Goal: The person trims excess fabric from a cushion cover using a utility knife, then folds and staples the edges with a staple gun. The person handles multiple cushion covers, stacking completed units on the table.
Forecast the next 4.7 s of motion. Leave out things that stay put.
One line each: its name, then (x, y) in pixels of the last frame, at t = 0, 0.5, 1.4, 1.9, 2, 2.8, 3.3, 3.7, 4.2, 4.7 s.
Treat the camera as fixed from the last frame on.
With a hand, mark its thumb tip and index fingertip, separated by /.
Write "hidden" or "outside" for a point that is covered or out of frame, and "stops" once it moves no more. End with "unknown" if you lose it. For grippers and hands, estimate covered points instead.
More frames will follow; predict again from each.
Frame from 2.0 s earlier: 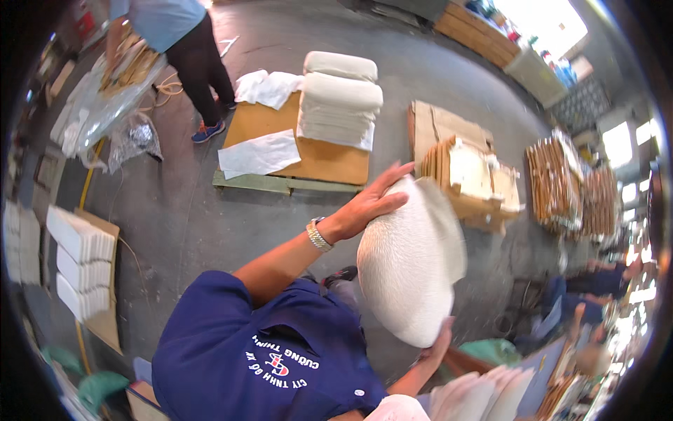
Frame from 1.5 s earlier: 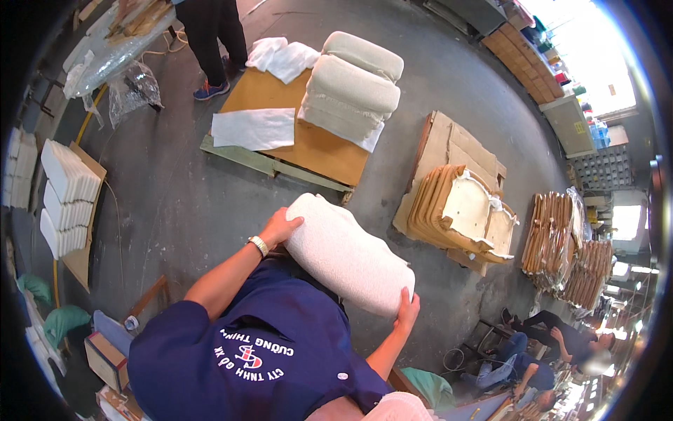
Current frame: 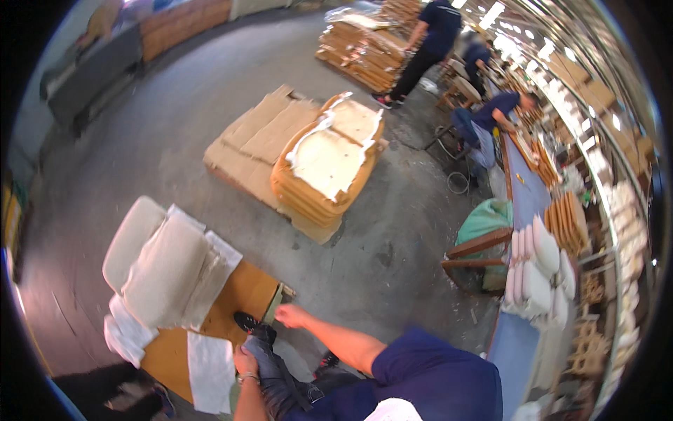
beige fabric-covered cushion: (536, 288) (536, 288) (536, 288) (536, 288) (537, 292) (542, 354) (533, 372) (538, 376) (527, 377) (515, 372)
left hand: (244, 348)/(239, 346) (337, 353)/(331, 341) (422, 278)/(425, 271) (507, 278)/(520, 285) (510, 277)/(523, 284) (564, 352)/(564, 343) (556, 381)/(555, 376) (537, 380)/(544, 367) (503, 363)/(508, 353) (516, 362)/(516, 352)
right hand: (271, 317)/(273, 316) (431, 376)/(429, 376) (449, 344)/(445, 343) (418, 386)/(414, 384) (421, 387)/(417, 386) (509, 395)/(510, 393) (556, 382)/(555, 377) (553, 381)/(547, 378) (548, 394)/(545, 389) (531, 384)/(527, 382)

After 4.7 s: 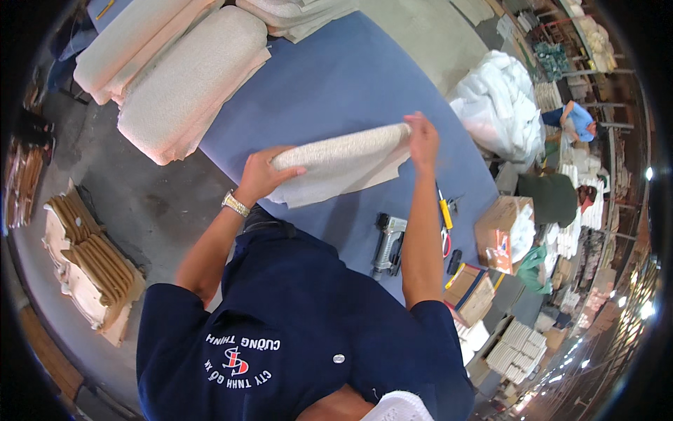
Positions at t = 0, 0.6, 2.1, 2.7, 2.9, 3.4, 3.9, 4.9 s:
beige fabric-covered cushion: (342, 163) (397, 152) (438, 198) (424, 158) (445, 162) (443, 169) (432, 186) (405, 143)
left hand: (302, 171)/(292, 147) (321, 127)/(311, 129) (436, 217)/(462, 149) (411, 156)/(413, 101) (407, 159)/(419, 106) (399, 186)/(402, 115) (431, 183)/(433, 132) (426, 119)/(425, 125)
right hand: (424, 116)/(416, 113) (317, 150)/(335, 118) (474, 179)/(484, 155) (418, 133)/(454, 119) (450, 106)/(453, 128) (497, 119)/(462, 122) (511, 148)/(512, 126) (444, 132)/(438, 135)

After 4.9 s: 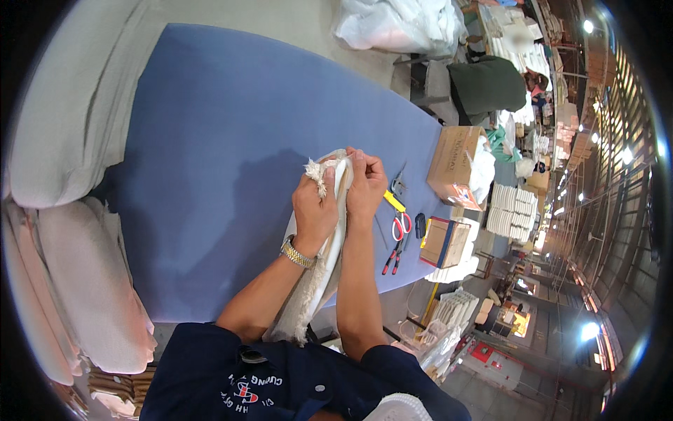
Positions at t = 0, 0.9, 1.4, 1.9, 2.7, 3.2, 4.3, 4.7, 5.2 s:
beige fabric-covered cushion: (321, 242) (325, 229) (307, 226) (308, 225) (326, 232) (333, 225) (325, 224) (324, 220) (320, 218)
silver pneumatic staple gun: (358, 269) (358, 269) (358, 269) (358, 269) (362, 270) (364, 270) (404, 227) (397, 217) (403, 214)
left hand: (330, 168)/(331, 163) (339, 205)/(345, 195) (341, 143)/(350, 174) (336, 151)/(347, 163) (356, 189)/(354, 153) (355, 205)/(354, 152) (353, 205)/(358, 152) (350, 205)/(357, 149) (340, 194)/(346, 140)
right hand: (358, 152)/(352, 157) (366, 184)/(361, 192) (357, 182)/(349, 188) (350, 188)/(344, 193) (367, 206)/(364, 195) (335, 282)/(354, 263) (395, 231)/(391, 190) (390, 223)/(377, 178) (386, 215)/(390, 177)

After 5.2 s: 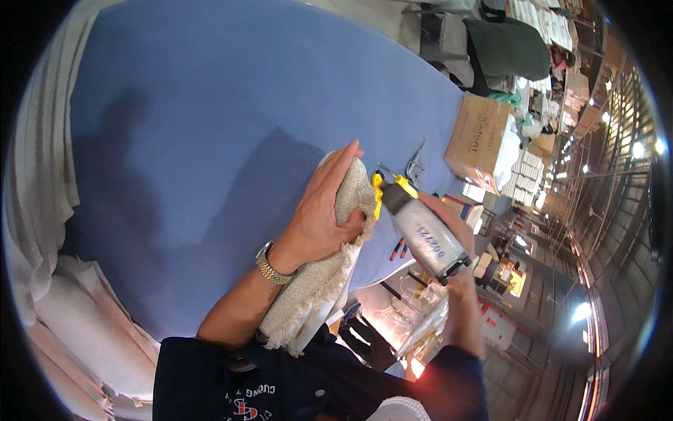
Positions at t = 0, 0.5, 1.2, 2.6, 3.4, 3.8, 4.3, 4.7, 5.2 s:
beige fabric-covered cushion: (324, 253) (333, 332) outside outside (222, 384) outside outside outside outside
silver pneumatic staple gun: (424, 228) (338, 265) (344, 261) stops
left hand: (349, 213)/(359, 142) (333, 310)/(326, 225) outside outside outside outside outside outside outside
right hand: (406, 244)/(415, 195) (353, 273)/(357, 258) outside outside outside outside outside outside outside

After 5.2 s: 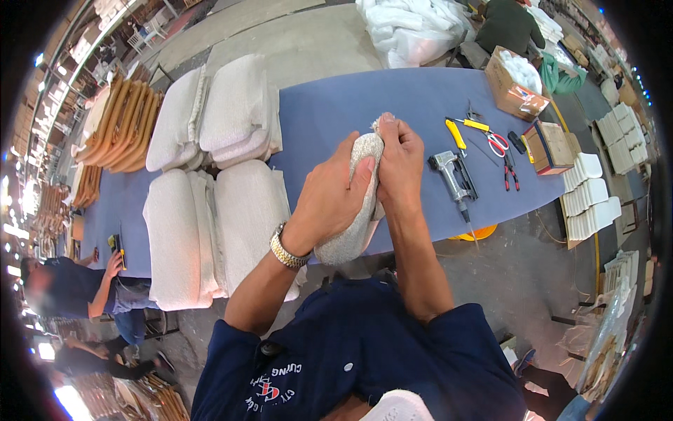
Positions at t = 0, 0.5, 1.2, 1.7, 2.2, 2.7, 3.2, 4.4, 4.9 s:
beige fabric-covered cushion: (352, 200) (391, 134) (404, 154) (399, 157) (404, 149) (406, 157) (405, 167) (424, 160) (440, 163)
left hand: (370, 163)/(354, 138) (396, 152)/(372, 112) (422, 119)/(395, 115) (403, 110)/(391, 104) (414, 127)/(390, 116) (419, 176)/(394, 150) (415, 215)/(396, 183) (419, 230)/(412, 203) (422, 214)/(417, 183)
right hand: (383, 117)/(376, 142) (419, 70)/(412, 87) (400, 81)/(388, 99) (399, 108)/(392, 119) (392, 95)/(390, 109) (400, 104)/(404, 94) (406, 131)/(427, 113) (412, 202)/(435, 197) (427, 181)/(450, 158)

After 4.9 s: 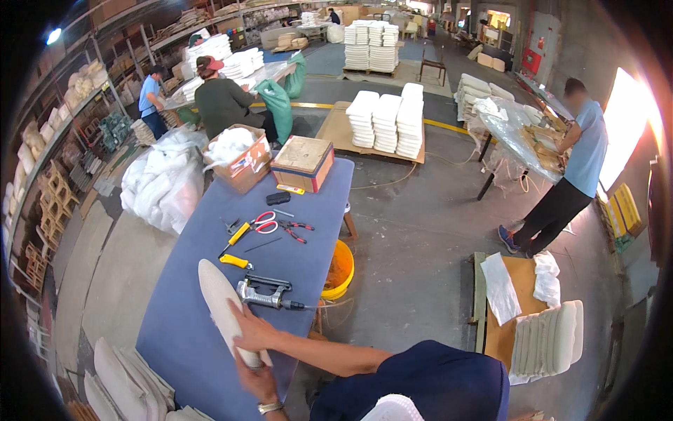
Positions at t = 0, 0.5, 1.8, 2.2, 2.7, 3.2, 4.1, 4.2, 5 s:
beige fabric-covered cushion: (229, 314) (182, 348) (211, 330) (203, 316) (189, 321) (189, 324) (183, 325) (180, 325) (186, 323)
left hand: (262, 353)/(234, 343) (165, 329)/(145, 315) (215, 322)/(192, 330) (194, 313)/(189, 309) (167, 290)/(180, 282) (171, 299)/(169, 305) (162, 314)/(168, 312) (161, 314)/(168, 313) (167, 297)/(173, 290)
right hand: (235, 335)/(233, 300) (146, 312)/(146, 306) (176, 276)/(173, 275) (178, 284)/(176, 280) (167, 288)/(171, 290) (169, 294)/(170, 292) (168, 296)/(172, 299) (168, 298)/(173, 301) (174, 298)/(180, 300)

